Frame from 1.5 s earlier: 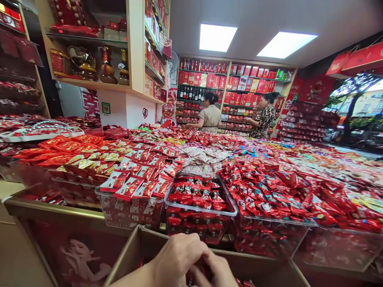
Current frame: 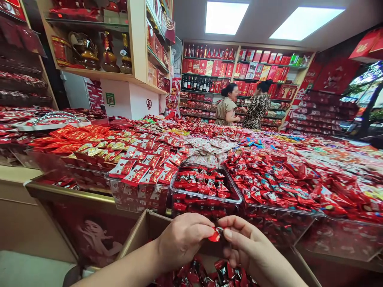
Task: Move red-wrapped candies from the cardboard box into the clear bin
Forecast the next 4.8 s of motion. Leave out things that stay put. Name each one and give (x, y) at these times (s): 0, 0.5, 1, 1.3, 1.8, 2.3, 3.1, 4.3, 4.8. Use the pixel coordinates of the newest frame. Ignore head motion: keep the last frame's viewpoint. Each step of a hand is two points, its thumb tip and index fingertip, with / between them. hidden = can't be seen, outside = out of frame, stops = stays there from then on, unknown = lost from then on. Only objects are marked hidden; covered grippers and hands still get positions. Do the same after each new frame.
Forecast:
red-wrapped candy: (216, 234) (212, 185) (210, 187) hidden hidden hidden hidden hidden hidden
red-wrapped candy: hidden hidden hidden hidden hidden hidden (227, 214) (221, 186) hidden
left hand: (204, 241)/(217, 238) (206, 188)/(206, 188) (205, 190)/(207, 192) (205, 187)/(208, 188) (194, 168)/(198, 161) (188, 165)/(189, 160) (222, 201)/(221, 208) (213, 187)/(213, 191) unknown
right hand: (226, 228)/(220, 224) (223, 182)/(217, 181) (222, 188)/(214, 188) (214, 253)/(210, 257) unknown

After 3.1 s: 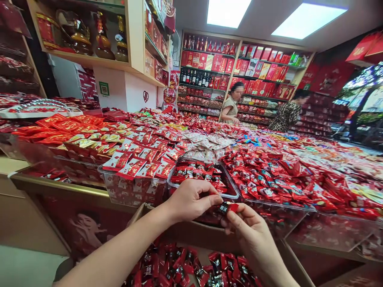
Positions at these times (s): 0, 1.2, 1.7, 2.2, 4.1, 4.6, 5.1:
red-wrapped candy: (225, 208) (219, 180) hidden hidden hidden hidden hidden
left hand: (220, 195)/(219, 202) (211, 181)/(210, 186) unknown
right hand: (233, 211)/(232, 209) (228, 185)/(226, 189) unknown

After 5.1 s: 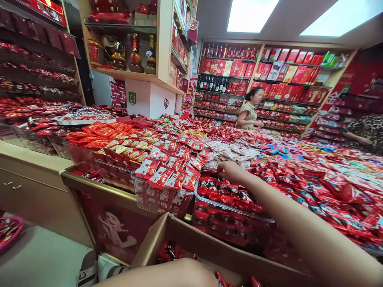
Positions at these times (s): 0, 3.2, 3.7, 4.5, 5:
red-wrapped candy: hidden hidden (230, 255) (240, 232) (239, 196)
left hand: outside outside (232, 268)/(228, 263) (238, 230)/(231, 235) (233, 233)/(236, 242)

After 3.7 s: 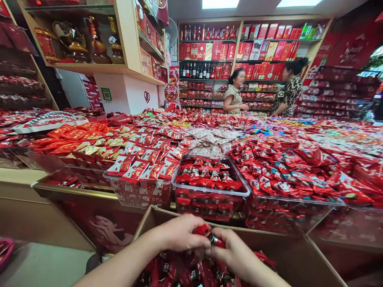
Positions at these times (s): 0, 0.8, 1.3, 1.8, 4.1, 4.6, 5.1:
red-wrapped candy: (210, 235) (214, 213) (210, 179) hidden hidden hidden hidden
red-wrapped candy: hidden hidden hidden hidden (215, 262) (222, 230) (224, 233)
left hand: (210, 247)/(209, 243) (211, 212)/(207, 217) (204, 215)/(210, 223) (212, 243)/(216, 245) (214, 280)/(216, 258) (220, 240)/(220, 215) (225, 241)/(226, 224)
right hand: (205, 252)/(203, 253) (224, 224)/(226, 208) (217, 182)/(214, 181) (214, 155)/(210, 157) (214, 276)/(215, 266) (232, 229)/(233, 232) (232, 232)/(233, 237)

